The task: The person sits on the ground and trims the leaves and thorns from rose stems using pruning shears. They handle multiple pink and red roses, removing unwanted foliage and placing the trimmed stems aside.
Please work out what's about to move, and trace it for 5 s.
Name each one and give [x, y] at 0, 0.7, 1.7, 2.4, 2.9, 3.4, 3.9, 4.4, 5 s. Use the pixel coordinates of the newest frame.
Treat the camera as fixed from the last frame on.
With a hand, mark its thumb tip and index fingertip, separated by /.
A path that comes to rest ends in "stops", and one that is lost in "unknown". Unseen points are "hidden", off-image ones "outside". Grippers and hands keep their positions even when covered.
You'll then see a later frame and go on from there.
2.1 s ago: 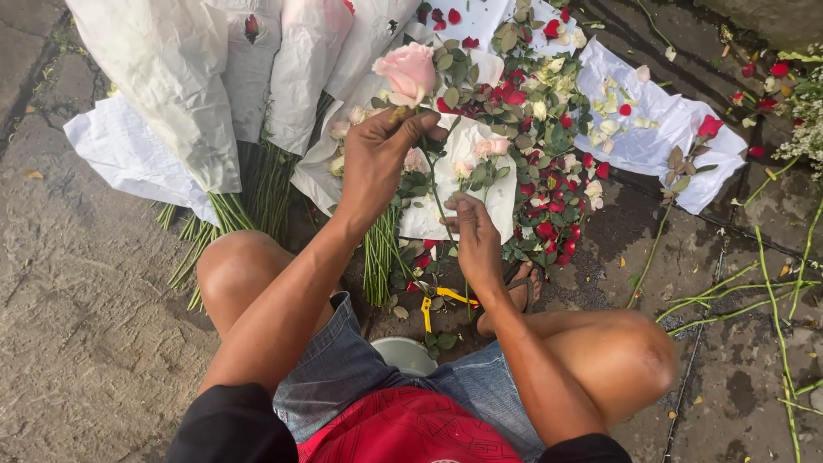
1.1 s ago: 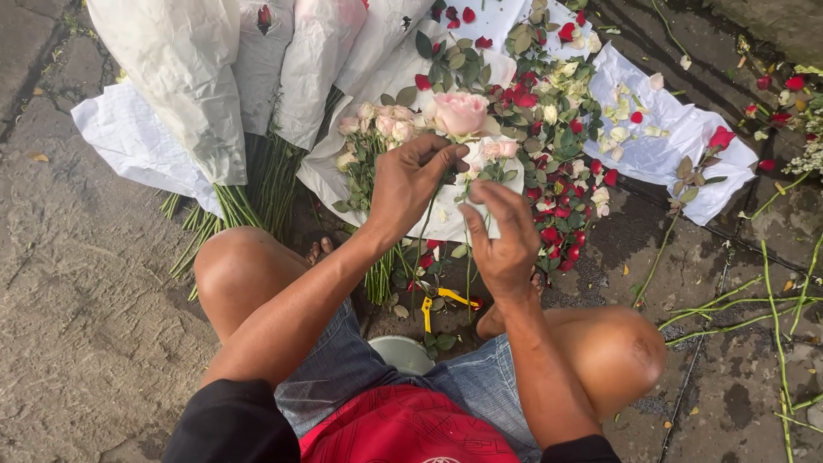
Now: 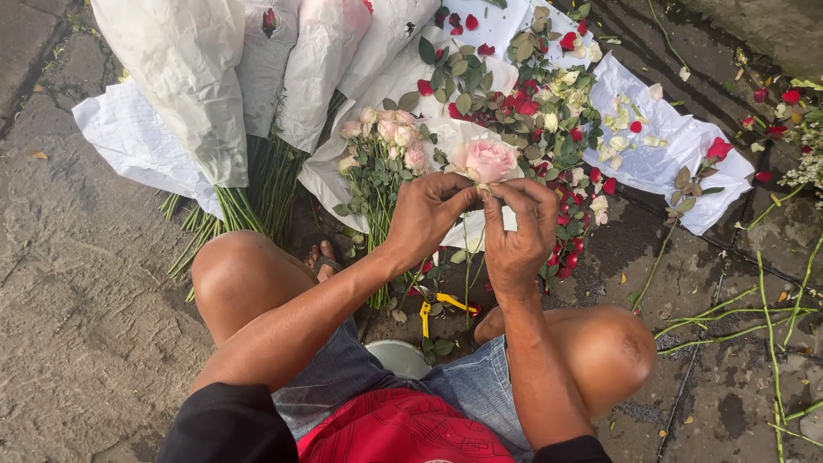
pale pink rose: [489, 162] [482, 151] [482, 146] [419, 106] [503, 138] [488, 156] stops
pale pink rose: hidden hidden hidden hidden hidden hidden [353, 115] [339, 53] [447, 96]
left hand: [484, 185]/[484, 194] [480, 177]/[474, 185] [478, 171]/[481, 186] [414, 127]/[436, 131] [377, 148]/[379, 134] [276, 84]/[287, 69] [308, 98]/[315, 91] [342, 91]/[353, 85] [452, 128]/[463, 124]
right hand: [492, 189]/[494, 186] [502, 192]/[507, 192] [531, 196]/[539, 197] [432, 234]/[430, 222] [500, 223]/[494, 217] [383, 258]/[396, 252] [410, 244]/[406, 238] [422, 265]/[407, 258] [475, 191]/[452, 202]

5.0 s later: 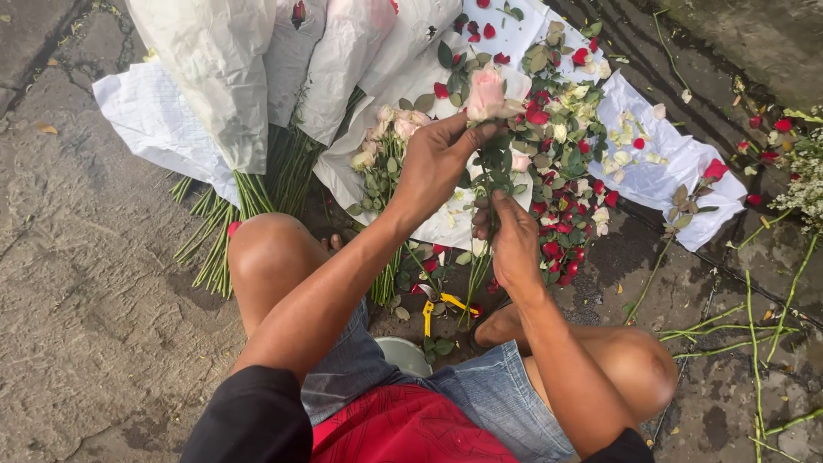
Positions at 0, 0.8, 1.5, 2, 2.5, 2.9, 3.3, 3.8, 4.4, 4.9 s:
pale pink rose: [487, 98] [524, 143] [516, 134] [524, 144] [523, 147] [525, 162] [531, 172] [536, 166] [538, 171] [530, 178]
left hand: [498, 127]/[506, 125] [510, 167]/[507, 170] [502, 156]/[508, 175] [507, 167]/[506, 185] [509, 165]/[517, 184] [502, 168]/[514, 162] [507, 173]/[512, 166] [518, 186]/[510, 177] [521, 186]/[514, 184] [512, 186]/[514, 182]
right hand: [501, 192]/[478, 201] [517, 172]/[525, 170] [525, 174]/[555, 157] [525, 175]/[537, 168] [553, 173]/[557, 168] [540, 194]/[558, 161] [488, 209]/[581, 141] [594, 182]/[602, 168] [528, 194]/[533, 192] [537, 198]/[532, 194]

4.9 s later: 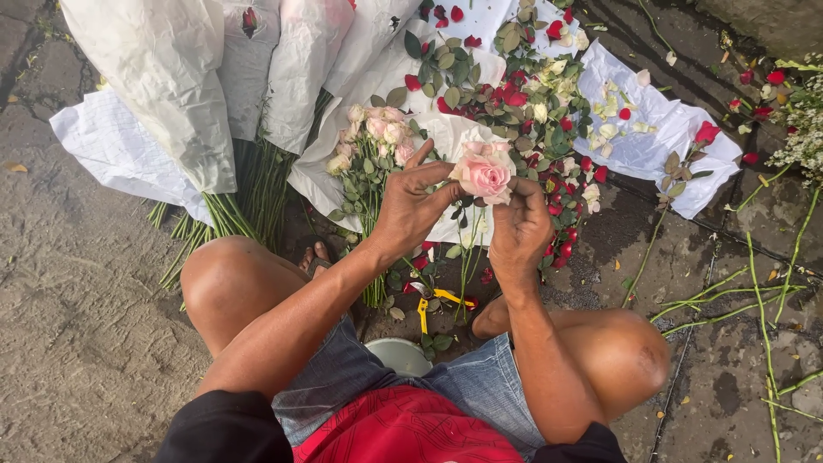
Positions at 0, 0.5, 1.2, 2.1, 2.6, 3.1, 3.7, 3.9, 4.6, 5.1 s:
pale pink rose: [484, 176] [471, 155] [466, 151] [454, 146] hidden hidden hidden hidden hidden hidden
pink and cream rose: hidden hidden hidden [344, 108] [401, 113] [431, 107] [399, 94] [433, 118] [436, 149] [464, 164]
left hand: [472, 183]/[474, 178] [467, 178]/[465, 174] [363, 147]/[364, 136] [319, 136]/[318, 125] [419, 143]/[416, 137] [459, 142]/[449, 143] [426, 128]/[423, 126] [452, 151]/[448, 150] [460, 163]/[446, 149] [476, 191]/[462, 186]
right hand: [498, 193]/[495, 189] [552, 176]/[558, 138] [481, 226]/[483, 221] [401, 243]/[390, 238] [451, 232]/[444, 217] [476, 205]/[472, 200] [463, 200]/[449, 202] [462, 194]/[446, 185] [467, 193]/[488, 168] [488, 190]/[488, 185]

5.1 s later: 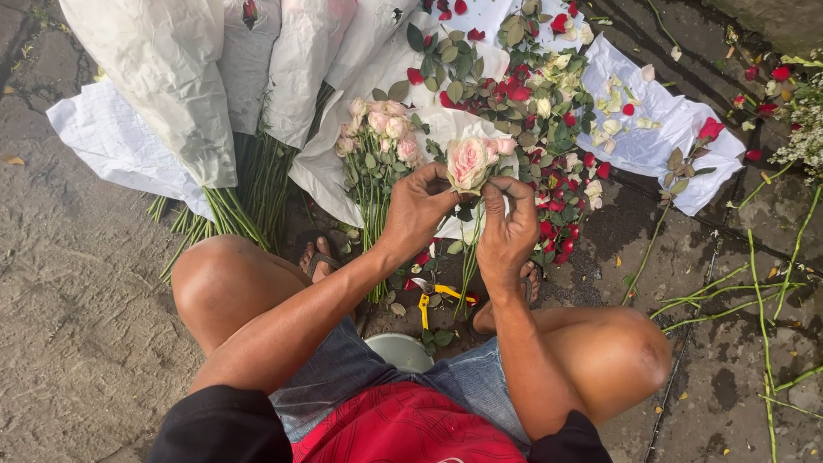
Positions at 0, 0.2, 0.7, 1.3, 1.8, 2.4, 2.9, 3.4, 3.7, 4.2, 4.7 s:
pink and cream rose: [468, 163] [466, 162] [467, 165] [464, 161] [470, 166] [471, 174] [472, 175] [421, 135] [416, 144] [468, 141] [468, 141]
left hand: [480, 191]/[466, 186] [489, 191]/[475, 186] [477, 192]/[462, 192] [485, 183]/[469, 189] [479, 182]/[480, 178] [472, 194]/[466, 193] [471, 197]/[463, 201] [443, 158]/[437, 171] [421, 179]/[408, 168] [319, 120]/[320, 101] [274, 106]/[279, 91]
right hand: [493, 190]/[492, 185] [518, 184]/[512, 179] [475, 196]/[484, 193] [503, 185]/[508, 175] [478, 202]/[500, 183] [485, 201]/[490, 199] [487, 200]/[493, 200] [460, 201]/[453, 188] [441, 224]/[433, 218] [429, 224]/[433, 223] [388, 228]/[390, 229]

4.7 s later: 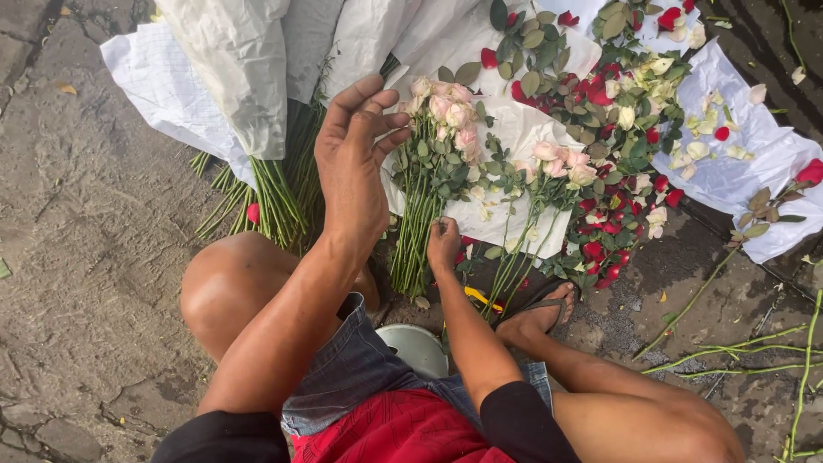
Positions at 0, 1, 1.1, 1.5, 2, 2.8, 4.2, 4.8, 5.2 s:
large pink rose: hidden [546, 120] [556, 113] [566, 103] [554, 141] [591, 197] [532, 172] stops
left hand: [373, 104]/[379, 83] [531, 166]/[526, 146] [546, 180]/[540, 153] [564, 187]/[574, 171] [571, 202]/[570, 193] [563, 229]/[551, 226] [422, 119]/[436, 101] [412, 115]/[431, 101] [473, 161]/[478, 145]
right hand: [436, 219]/[438, 220] [497, 260]/[487, 244] [520, 265]/[505, 245] [539, 266]/[514, 255] [568, 244]/[542, 236] [583, 251]/[600, 232] [421, 223]/[431, 219] [447, 212]/[454, 205] [478, 234]/[468, 214]

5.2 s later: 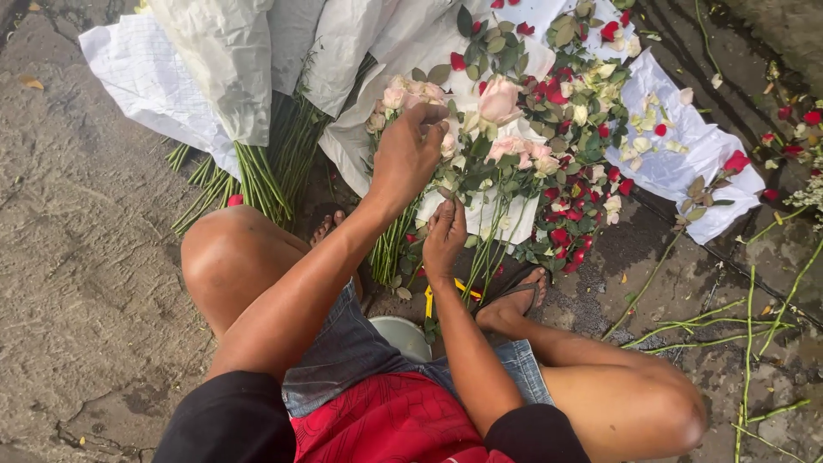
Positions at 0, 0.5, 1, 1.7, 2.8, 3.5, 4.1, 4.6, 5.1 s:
pale pink rose: [498, 103] [492, 101] [488, 102] [520, 125] [503, 154] [497, 158] stops
pale pink rose: hidden hidden hidden hidden [406, 96] [386, 99] [427, 106] [447, 139] [465, 157]
left hand: [445, 128]/[448, 116] [507, 156]/[494, 158] [506, 155]/[492, 167] [512, 164]/[525, 162] [427, 186]/[431, 180] [379, 172]/[375, 173] [425, 185]/[423, 185] [457, 226]/[458, 218] [445, 235]/[452, 232]
right hand: [451, 209]/[441, 192] [470, 219]/[496, 211] [497, 217]/[497, 212] [518, 212]/[527, 199] [483, 217]/[477, 211] [413, 225]/[419, 220] [428, 221]/[427, 217] [458, 232]/[451, 231] [459, 241]/[446, 247]

